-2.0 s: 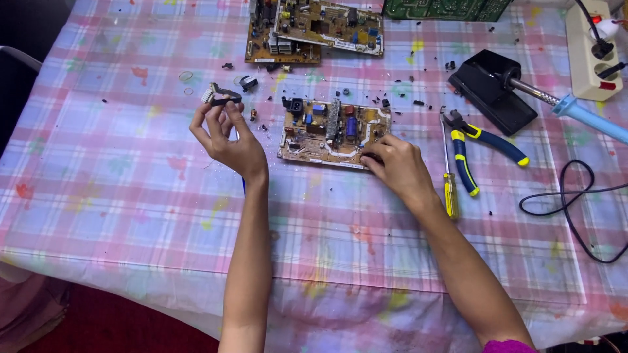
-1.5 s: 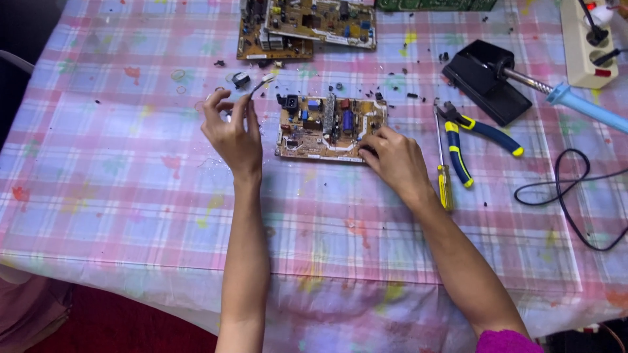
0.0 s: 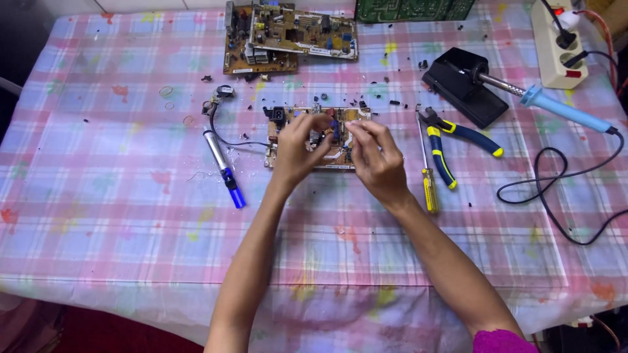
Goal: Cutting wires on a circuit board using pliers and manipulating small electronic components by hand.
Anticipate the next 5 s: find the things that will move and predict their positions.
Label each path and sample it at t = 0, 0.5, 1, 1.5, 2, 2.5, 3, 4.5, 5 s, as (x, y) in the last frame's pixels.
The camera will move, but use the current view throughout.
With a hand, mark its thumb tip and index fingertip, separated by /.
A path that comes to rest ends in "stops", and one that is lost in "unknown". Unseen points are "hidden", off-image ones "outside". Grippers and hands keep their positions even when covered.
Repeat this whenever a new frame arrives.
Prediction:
small copper wire coil: (345, 124) (336, 132) (339, 135) (335, 138) (334, 140) (344, 147) (326, 138) (326, 133) (313, 120)
left hand: (332, 135)/(333, 121) (332, 138)/(333, 131) (335, 140)/(336, 134) (329, 137)/(330, 131) (329, 138)/(333, 135) (346, 154)/(345, 138) (327, 144)/(328, 128) (326, 136)/(322, 129) (303, 127)/(314, 121)
right hand: (357, 137)/(348, 122) (349, 139)/(341, 121) (342, 135)/(337, 120) (340, 140)/(338, 134) (340, 143)/(339, 142) (354, 130)/(355, 128) (340, 146)/(342, 144) (342, 136)/(340, 129) (348, 136)/(348, 138)

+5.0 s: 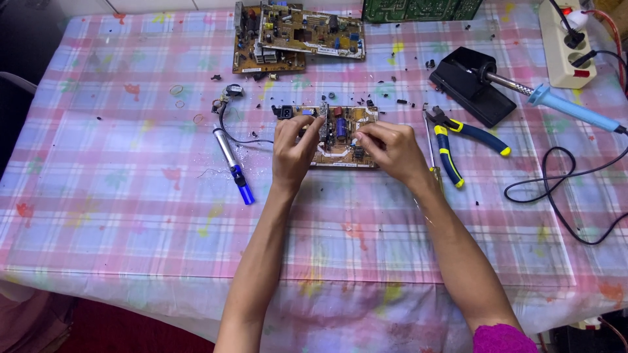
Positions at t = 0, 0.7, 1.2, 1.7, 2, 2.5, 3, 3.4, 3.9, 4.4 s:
small copper wire coil: (323, 118) (315, 112) (304, 111) (320, 97) (332, 109) (297, 108) (317, 110) (338, 115) (332, 118) (307, 109)
left hand: (312, 125)/(323, 119) (306, 119)/(314, 112) (298, 117)/(304, 109) (318, 99)/(320, 87) (326, 111)/(327, 105) (293, 111)/(294, 104) (315, 115)/(314, 108) (333, 122)/(336, 118) (329, 118)/(329, 114) (305, 111)/(303, 107)
right hand: (357, 134)/(356, 135) (405, 110)/(404, 116) (434, 105)/(432, 108) (354, 120)/(340, 97) (344, 111)/(343, 105) (444, 84)/(439, 85) (344, 116)/(345, 112) (342, 117)/(341, 114) (344, 119)/(341, 119) (361, 106)/(359, 107)

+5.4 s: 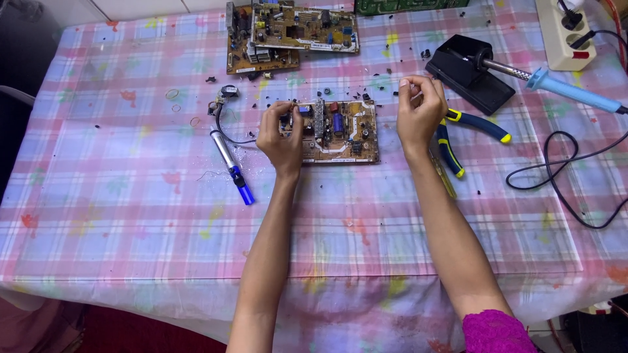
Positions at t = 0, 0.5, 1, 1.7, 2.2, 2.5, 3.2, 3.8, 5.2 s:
small copper wire coil: (296, 107) (324, 113) (334, 116) (340, 124) (321, 113) (324, 115) (337, 118) (310, 111) (330, 116)
left hand: (295, 108)/(291, 105) (321, 115)/(321, 113) (330, 120)/(331, 119) (337, 126)/(341, 127) (318, 116)/(318, 115) (321, 116)/(321, 116) (335, 123)/(337, 122) (308, 113)/(307, 111) (329, 120)/(331, 119)
right hand: (406, 81)/(405, 81) (335, 117)/(325, 102) (341, 113)/(340, 112) (362, 102)/(359, 101) (360, 110)/(360, 107) (339, 116)/(327, 98) (353, 107)/(352, 107) (332, 123)/(329, 124) (335, 118)/(332, 111)

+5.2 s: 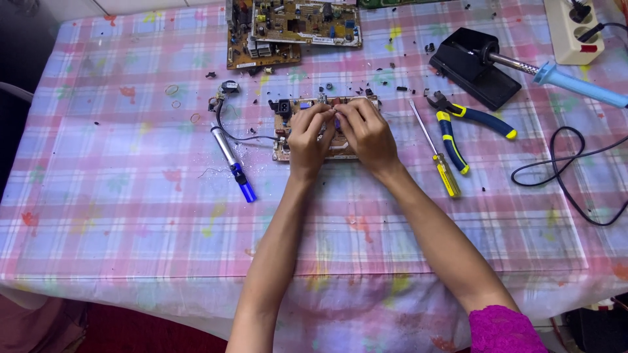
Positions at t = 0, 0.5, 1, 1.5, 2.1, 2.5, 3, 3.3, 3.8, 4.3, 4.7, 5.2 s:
small copper wire coil: (334, 112) (328, 112) (328, 111) (297, 103) (322, 109) (330, 112) (335, 113) (326, 112) (330, 113) stops
left hand: (333, 116)/(334, 115) (324, 113)/(326, 113) (325, 111)/(325, 110) (294, 106)/(290, 103) (320, 113)/(317, 110) (327, 115)/(328, 114) (332, 116)/(334, 116) (322, 112)/(324, 114) (326, 116)/(329, 117) stops
right hand: (339, 114)/(336, 107) (337, 116)/(338, 116) (364, 98)/(363, 101) (367, 102)/(368, 103) (353, 107)/(357, 75) (333, 117)/(332, 107) (348, 108)/(350, 110) (350, 110)/(350, 111) (360, 105)/(360, 108) (367, 103)/(366, 105) (336, 120)/(339, 86) (337, 116)/(335, 116)

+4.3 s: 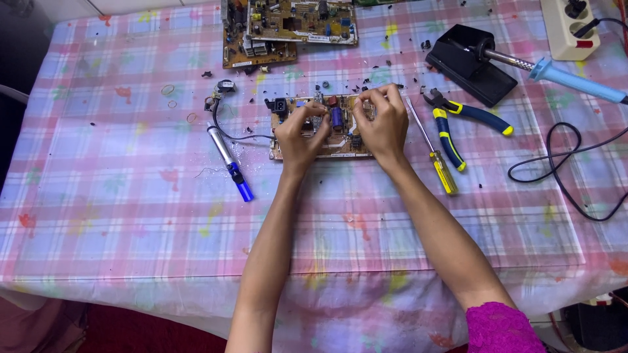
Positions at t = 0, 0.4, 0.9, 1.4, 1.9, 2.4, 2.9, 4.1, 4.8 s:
small copper wire coil: (328, 113) (326, 111) (327, 112) (322, 109) (334, 113) (326, 108) (316, 104) (287, 97) (327, 106)
left hand: (325, 115)/(324, 115) (323, 113)/(322, 111) (322, 114)/(325, 114) (320, 109)/(319, 109) (334, 115)/(333, 117) (326, 110)/(323, 107) (316, 104)/(313, 103) (287, 99)/(282, 98) (325, 110)/(325, 105)
right hand: (362, 101)/(361, 103) (331, 119)/(333, 84) (332, 115)/(330, 114) (333, 116)/(332, 115) (357, 98)/(356, 99) (341, 111)/(334, 90) (340, 105)/(340, 106) (400, 84)/(406, 58) (334, 112)/(333, 108)

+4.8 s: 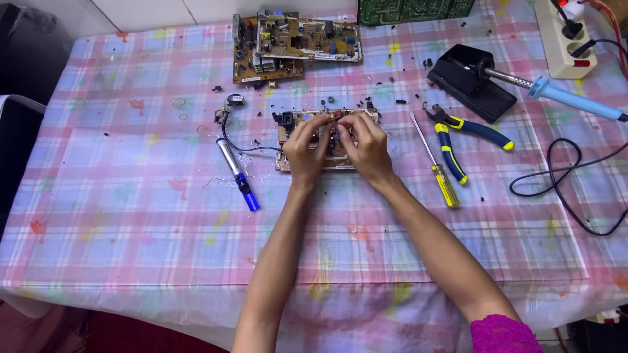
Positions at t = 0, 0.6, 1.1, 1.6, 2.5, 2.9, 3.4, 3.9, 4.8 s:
small copper wire coil: (333, 120) (321, 122) (326, 121) (337, 123) (311, 114) (302, 114) (287, 112) (282, 111) (334, 121)
left hand: (331, 123)/(331, 119) (317, 123)/(319, 118) (324, 125)/(321, 119) (336, 128)/(333, 125) (308, 120)/(306, 115) (301, 118)/(298, 113) (288, 116)/(282, 111) (282, 115)/(278, 111) (331, 127)/(333, 124)
right hand: (339, 125)/(339, 121) (340, 131)/(338, 130) (366, 113)/(366, 113) (343, 125)/(340, 116) (354, 115)/(353, 115) (370, 103)/(382, 109) (424, 89)/(433, 76) (398, 94)/(397, 86) (338, 130)/(334, 108)

